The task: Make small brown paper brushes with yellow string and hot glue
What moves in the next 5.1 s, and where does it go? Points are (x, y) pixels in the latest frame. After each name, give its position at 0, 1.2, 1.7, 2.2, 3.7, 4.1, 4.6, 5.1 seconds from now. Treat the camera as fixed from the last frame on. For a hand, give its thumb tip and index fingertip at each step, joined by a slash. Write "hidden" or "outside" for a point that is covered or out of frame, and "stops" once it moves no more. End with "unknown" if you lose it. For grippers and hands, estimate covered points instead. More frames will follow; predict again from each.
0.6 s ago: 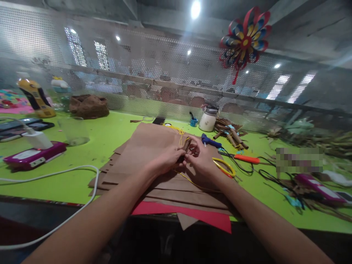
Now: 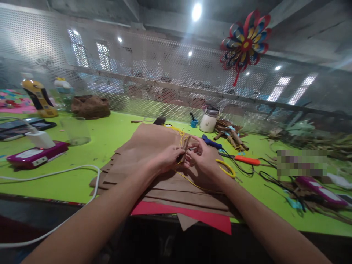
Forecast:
folded brown paper brush: (185, 149) (182, 155) (183, 156) (183, 150) (177, 145) (176, 149) stops
blue hot glue gun: (210, 142) (210, 142) (210, 142) (207, 140) (199, 144) stops
left hand: (190, 152)/(195, 156) (186, 150)/(189, 156) (188, 153)/(191, 156) (184, 149)/(188, 153) (176, 146)/(179, 147) stops
right hand: (189, 152)/(191, 137) (190, 151)/(184, 149) (192, 152)/(184, 149) (211, 139)/(207, 138) (205, 151)/(201, 157) stops

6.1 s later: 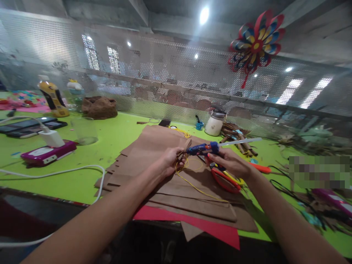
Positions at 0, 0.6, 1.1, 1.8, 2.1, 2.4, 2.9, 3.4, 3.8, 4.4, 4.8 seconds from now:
folded brown paper brush: (184, 150) (184, 150) (184, 150) (184, 151) (185, 150) (184, 150) (185, 150) (187, 147) (185, 142) stops
blue hot glue gun: (205, 149) (205, 148) (205, 150) (203, 152) (205, 149) (205, 148) (213, 141) (219, 141) (216, 149) stops
right hand: (209, 156)/(208, 164) (210, 156)/(208, 165) (209, 158)/(209, 167) (208, 160)/(207, 169) (209, 156)/(209, 165) (210, 156)/(209, 164) (214, 147)/(214, 153) (220, 147)/(218, 143) (194, 148)/(194, 152) (184, 161)/(188, 165) (184, 160)/(188, 165)

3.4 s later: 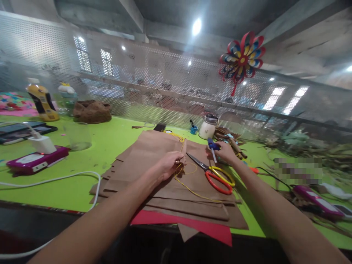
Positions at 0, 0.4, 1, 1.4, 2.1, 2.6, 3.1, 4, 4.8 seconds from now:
folded brown paper brush: (183, 151) (181, 146) (181, 147) (181, 149) (181, 148) (184, 148) (182, 148) (180, 145) (190, 152)
blue hot glue gun: (212, 145) (209, 153) stops
left hand: (185, 156)/(185, 158) (184, 155)/(183, 155) (185, 154)/(181, 157) (185, 154)/(182, 157) (185, 151)/(181, 156) (187, 154)/(186, 158) (186, 154)/(185, 157) (183, 151)/(182, 155) (194, 162)/(193, 157)
right hand: (214, 151)/(212, 147) (190, 153)/(190, 156) (181, 165)/(184, 169) (181, 164)/(184, 168) (182, 166)/(183, 168) (183, 158)/(185, 167) (182, 164)/(183, 166) (186, 164)/(184, 165) (192, 152)/(195, 161)

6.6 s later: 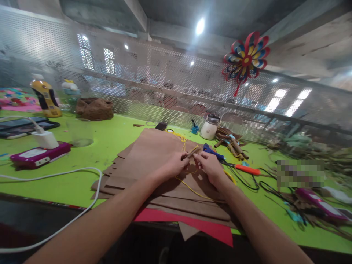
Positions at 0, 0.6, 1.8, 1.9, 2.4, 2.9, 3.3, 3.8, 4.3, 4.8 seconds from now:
folded brown paper brush: (191, 153) (192, 155) (184, 145) (183, 146) (181, 146) (181, 144) (182, 147) (181, 146) (177, 142) (174, 141)
yellow string: (187, 186) (188, 187) (185, 184) (185, 184) (186, 185) (184, 183) (184, 182) (185, 184) (186, 182) (188, 178)
blue hot glue gun: (212, 152) (212, 152) (208, 146) (208, 145) (209, 148) (212, 151) stops
scissors with orange and yellow handles: (230, 177) (230, 177) (230, 177) (230, 177) (230, 177) (230, 177) (230, 177) (230, 177) (211, 169) (213, 168)
left hand: (192, 160)/(193, 163) (192, 167)/(198, 160) (185, 155)/(184, 151) (184, 155)/(183, 150) (183, 154)/(180, 150) (183, 153)/(182, 152) (184, 152)/(184, 154) (183, 151)/(182, 154) (179, 147)/(181, 147) (177, 144)/(178, 143)
right hand: (194, 156)/(197, 163) (200, 155)/(201, 159) (208, 150)/(210, 151) (205, 152)/(209, 156) (213, 154)/(212, 155) (185, 159)/(185, 164) (188, 160)/(187, 166) (197, 156)/(196, 161) (220, 179)/(211, 169) (213, 175)/(207, 165)

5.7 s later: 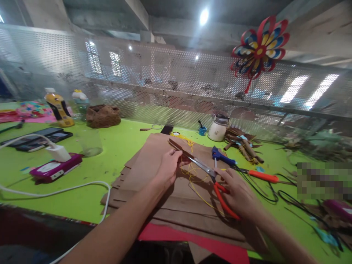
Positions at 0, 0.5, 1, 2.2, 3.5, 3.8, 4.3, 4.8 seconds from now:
folded brown paper brush: (179, 148) (180, 148) (180, 147) (182, 148) (186, 154) (188, 155) stops
scissors with orange and yellow handles: (215, 179) (215, 179) (215, 178) (214, 182) (212, 181) (211, 178) (210, 178) (208, 177)
left hand: (184, 153)/(185, 154) (185, 153)/(185, 154) (185, 152)/(185, 152) (187, 155)/(188, 156) (192, 160)/(191, 162) (195, 161)/(193, 163) (194, 162)/(192, 165) (197, 164)/(195, 165)
right hand: (222, 189)/(213, 173) (221, 190)/(212, 173) (221, 190)/(212, 172) (219, 189)/(211, 174) (218, 190)/(209, 173) (218, 188)/(209, 172) (218, 189)/(209, 172) (215, 186)/(207, 172)

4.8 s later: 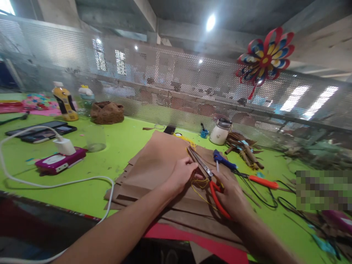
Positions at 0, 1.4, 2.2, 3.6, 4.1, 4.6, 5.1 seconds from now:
folded brown paper brush: (193, 157) (191, 168) (192, 160) (192, 159) (194, 157) (196, 160) (206, 170)
yellow string: (196, 191) (198, 194) (197, 198) (197, 199) (197, 199) (198, 197) (205, 207)
scissors with orange and yellow handles: (212, 177) (233, 177) (276, 226) stops
left hand: (200, 165)/(198, 166) (193, 161)/(194, 164) (191, 159)/(197, 164) (193, 159)/(201, 160) (196, 157)/(201, 159) (201, 167)/(206, 170) (208, 183)/(218, 183)
right hand: (216, 188)/(209, 174) (232, 179)/(231, 171) (217, 169)/(212, 163) (207, 164)/(204, 161) (192, 175)/(189, 176) (211, 162)/(211, 171) (216, 171)/(210, 151)

